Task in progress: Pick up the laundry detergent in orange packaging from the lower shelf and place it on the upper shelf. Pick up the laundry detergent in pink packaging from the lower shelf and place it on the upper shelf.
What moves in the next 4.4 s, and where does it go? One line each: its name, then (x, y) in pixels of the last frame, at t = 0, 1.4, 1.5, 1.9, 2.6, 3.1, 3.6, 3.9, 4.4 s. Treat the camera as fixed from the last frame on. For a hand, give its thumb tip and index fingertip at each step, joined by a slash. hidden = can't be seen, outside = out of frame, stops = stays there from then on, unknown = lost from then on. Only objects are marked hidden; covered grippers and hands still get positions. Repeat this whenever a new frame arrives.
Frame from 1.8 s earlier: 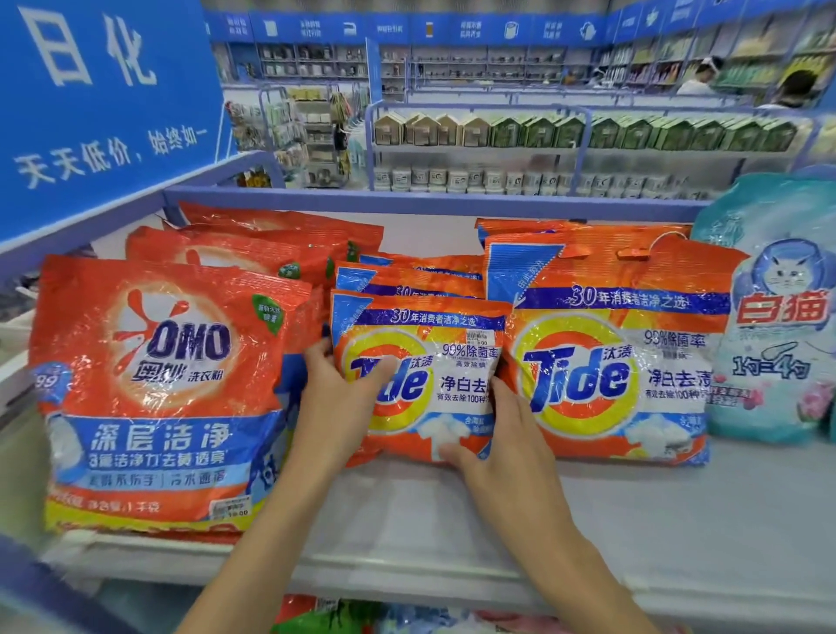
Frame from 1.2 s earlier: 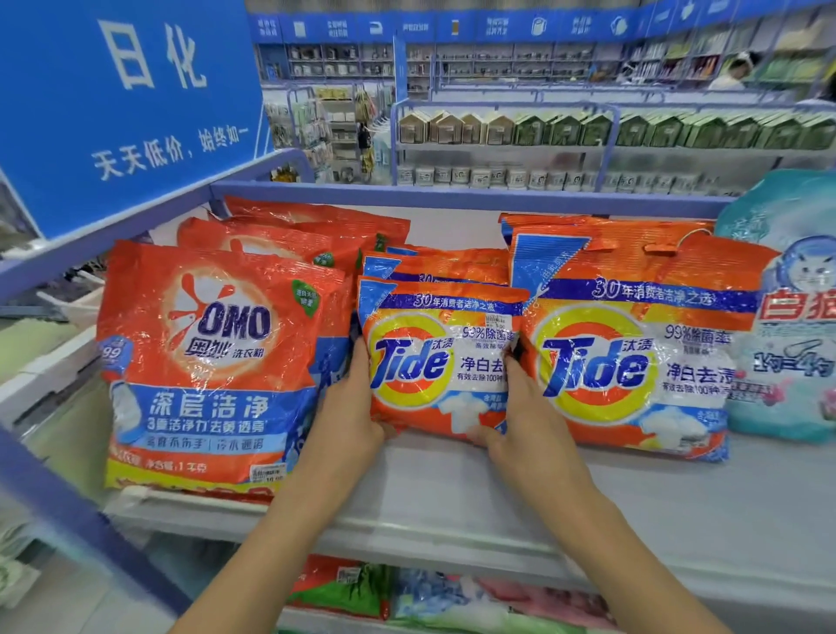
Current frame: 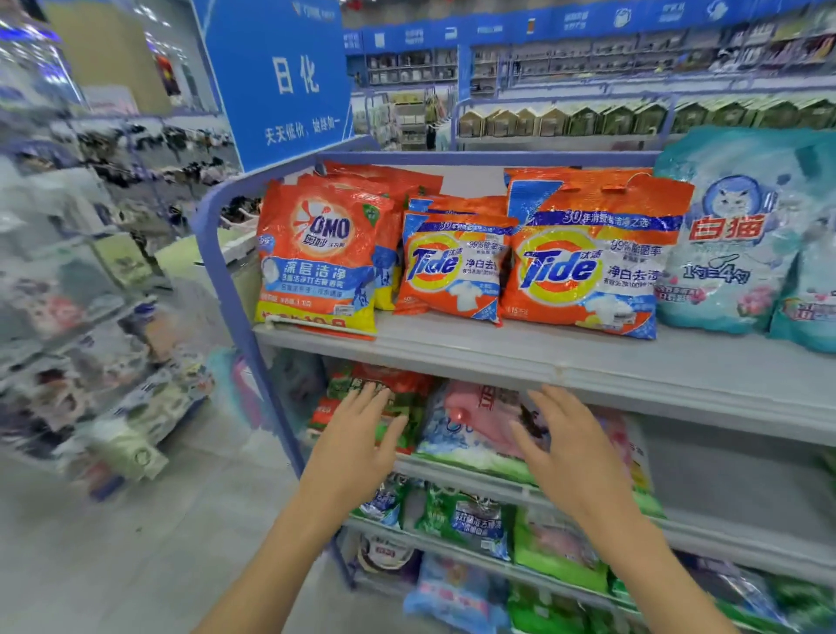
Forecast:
pink spouted detergent pouch: (503, 416) (503, 416) (503, 416) (517, 403) (513, 478) (508, 498) (625, 575) outside outside
left hand: (401, 415)/(385, 380) (582, 507)/(546, 482) (569, 490)/(533, 464) (534, 454)/(523, 459) (525, 472)/(513, 459) unknown
right hand: (512, 420)/(530, 384) (660, 504)/(673, 485) (641, 480)/(652, 471) (602, 445)/(613, 457) (628, 459)/(652, 472) (586, 483)/(590, 480) outside/(759, 611) outside unknown

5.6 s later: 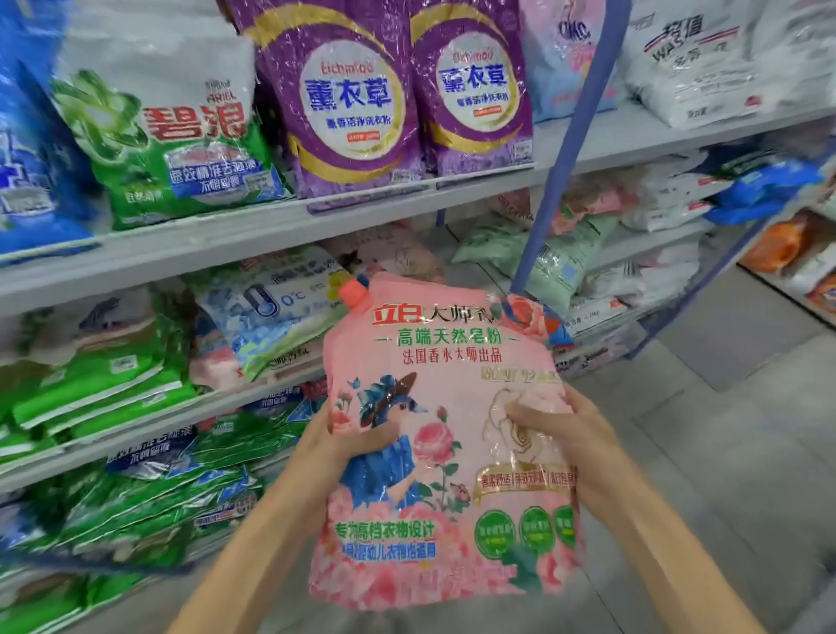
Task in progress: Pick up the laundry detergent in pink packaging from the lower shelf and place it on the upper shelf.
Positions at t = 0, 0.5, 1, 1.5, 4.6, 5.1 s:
pink spouted detergent pouch: (447, 438) (444, 352) (431, 286) (390, 262) stops
green and white cat-logo detergent bag: (274, 307) (274, 307) (274, 307) (274, 307) (268, 360) (284, 385)
left hand: (408, 445)/(385, 402) (420, 348)/(392, 336) (419, 275)/(385, 281) (363, 250)/(345, 249) unknown
right hand: (506, 418)/(510, 383) (488, 325)/(484, 306) (466, 258)/(460, 250) (410, 234)/(417, 236) (307, 347)/(298, 339) (314, 347)/(312, 345)

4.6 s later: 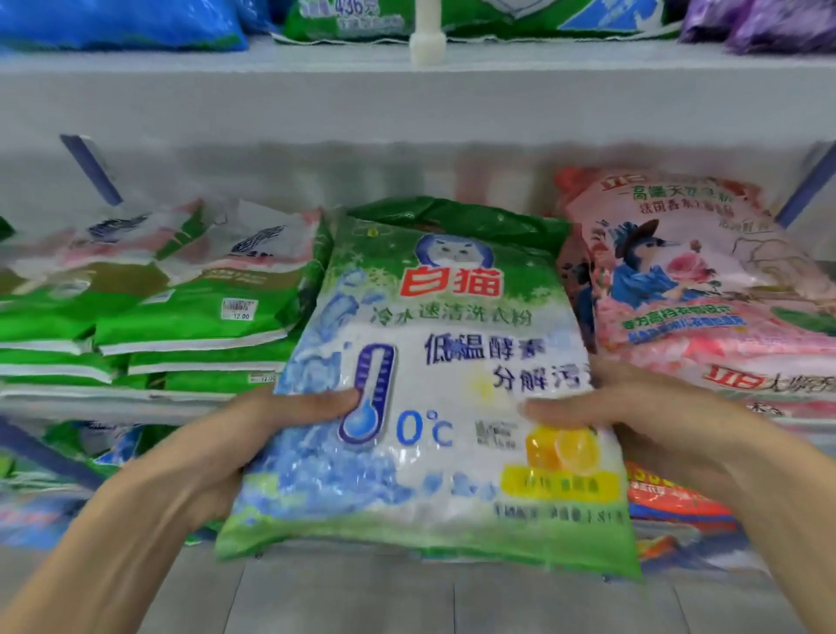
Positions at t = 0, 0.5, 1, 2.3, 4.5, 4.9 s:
green and white cat-logo detergent bag: (438, 386) (454, 457) hidden hidden outside outside
right hand: (527, 398)/(501, 370) (549, 406)/(539, 398) unknown

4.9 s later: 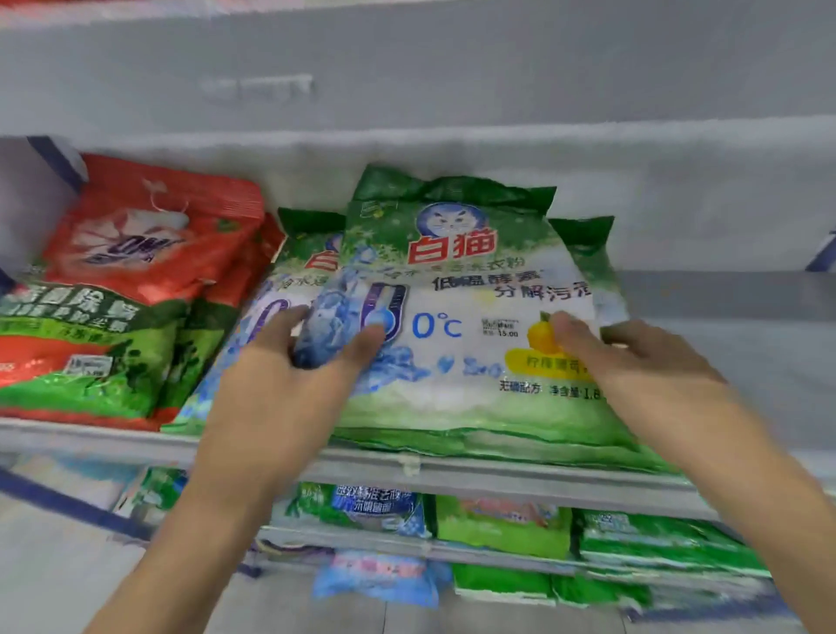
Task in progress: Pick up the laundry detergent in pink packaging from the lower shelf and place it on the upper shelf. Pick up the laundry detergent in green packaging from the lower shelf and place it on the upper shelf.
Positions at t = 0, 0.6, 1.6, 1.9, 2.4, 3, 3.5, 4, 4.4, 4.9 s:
green and white cat-logo detergent bag: (457, 307) (450, 315) (446, 316) (449, 334) (449, 334) hidden hidden hidden hidden hidden
left hand: (389, 317)/(334, 302) (332, 332)/(294, 311) (331, 394)/(292, 358) (445, 533)/(368, 428) unknown
right hand: (549, 305)/(575, 332) (555, 333)/(569, 362) (571, 378)/(572, 367) (665, 535)/(656, 464) unknown

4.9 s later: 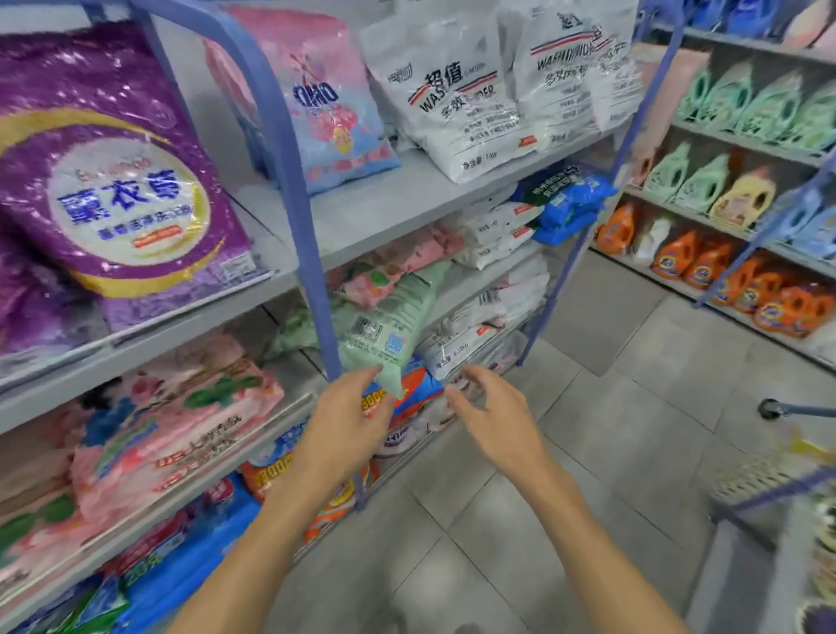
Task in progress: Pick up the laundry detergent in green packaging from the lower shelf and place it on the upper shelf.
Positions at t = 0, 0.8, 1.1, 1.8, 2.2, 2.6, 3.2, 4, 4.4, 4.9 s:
pink spouted detergent pouch: (398, 265) (398, 265) (382, 257) (392, 283) (419, 292) (432, 305) (462, 331) (441, 445) (293, 627) outside
left hand: (392, 392)/(381, 363) (401, 299)/(373, 308) (378, 304)/(371, 283) (366, 286)/(367, 288) (424, 284)/(406, 286) (450, 290)/(441, 293) (479, 327)/(446, 320) (517, 453)/(442, 467) outside outside
right hand: (450, 386)/(460, 364) (439, 277)/(435, 271) (407, 261)/(404, 274) (432, 285)/(421, 273) (465, 289)/(446, 288) (465, 271)/(452, 279) (530, 280)/(490, 291) (469, 339)/(437, 355) (316, 500)/(286, 514) (91, 586)/(81, 588)

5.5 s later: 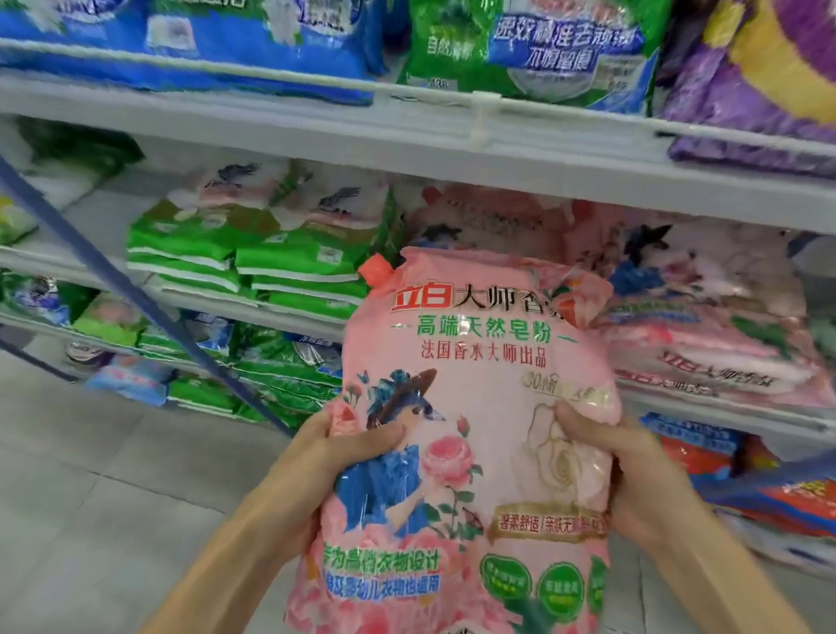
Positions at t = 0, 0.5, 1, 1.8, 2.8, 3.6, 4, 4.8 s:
pink spouted detergent pouch: (468, 451) (475, 308) (497, 246) (494, 246) (489, 249) (468, 257) stops
left hand: (415, 448)/(409, 416) (428, 277)/(427, 272) (468, 232)/(444, 228) (392, 301)/(419, 254) (379, 294)/(414, 253) (591, 498)/(565, 428) outside outside
right hand: (546, 420)/(533, 399) (530, 260)/(544, 263) (542, 244)/(562, 263) (596, 317)/(556, 270) (575, 335)/(562, 298) (738, 530)/(755, 479) outside outside

